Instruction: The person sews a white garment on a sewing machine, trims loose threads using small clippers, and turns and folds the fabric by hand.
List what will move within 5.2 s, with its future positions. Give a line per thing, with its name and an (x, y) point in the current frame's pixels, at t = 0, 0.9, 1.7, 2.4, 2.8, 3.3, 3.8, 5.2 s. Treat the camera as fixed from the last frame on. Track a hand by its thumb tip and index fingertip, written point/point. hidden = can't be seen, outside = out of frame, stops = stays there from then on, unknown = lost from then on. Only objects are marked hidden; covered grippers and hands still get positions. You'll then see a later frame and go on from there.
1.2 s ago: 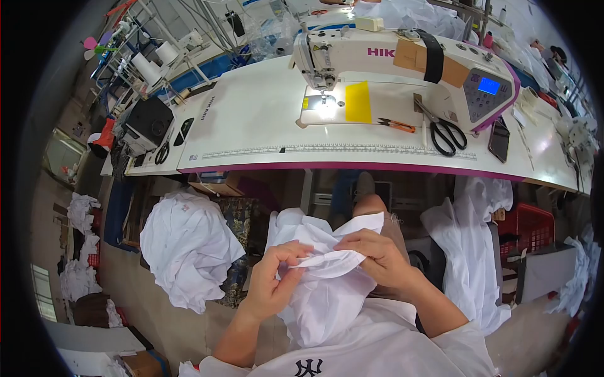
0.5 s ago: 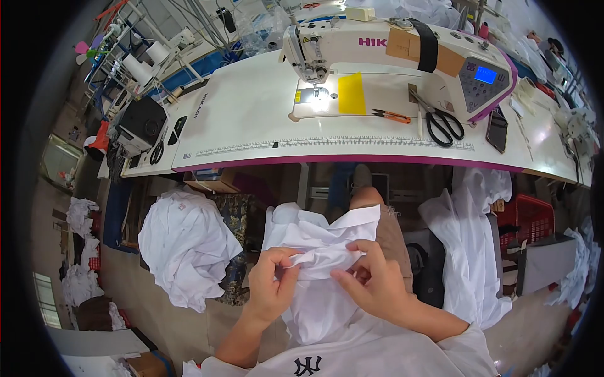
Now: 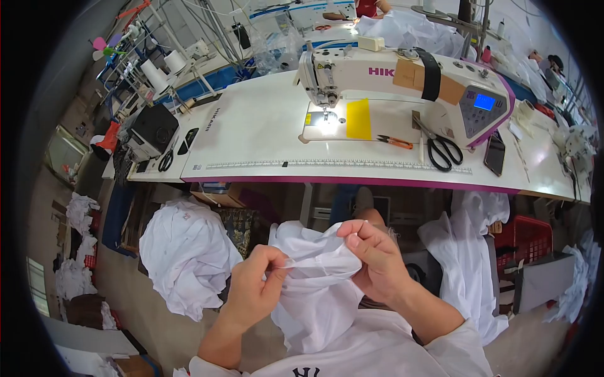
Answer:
left hand: (280, 262)/(273, 261) (317, 276)/(315, 270) (320, 275)/(323, 271) (324, 278)/(323, 274) (326, 279)/(326, 275) (325, 278)/(326, 280) (320, 275)/(323, 284) (310, 280)/(304, 275)
right hand: (350, 237)/(338, 233) (350, 273)/(344, 255) (347, 265)/(345, 265) (334, 269)/(332, 271) (337, 267)/(336, 270) (334, 270)/(335, 271) (338, 277)/(337, 277) (340, 276)/(339, 277)

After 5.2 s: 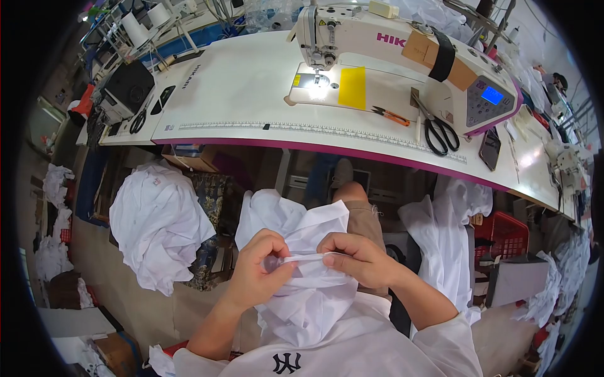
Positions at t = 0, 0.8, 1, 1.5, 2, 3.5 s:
white shirt: (299, 264) (293, 263) (295, 262) (297, 263) (294, 263) (283, 263)
left hand: (291, 262)/(283, 257) (287, 274)/(287, 277) (287, 278)/(288, 283) (291, 270)/(288, 266) (287, 268)/(286, 266) (259, 246)/(260, 242)
right hand: (324, 259)/(322, 260) (327, 267)/(333, 263) (331, 270)/(337, 267) (328, 268)/(334, 266) (315, 257)/(315, 251) (300, 266)/(302, 258)

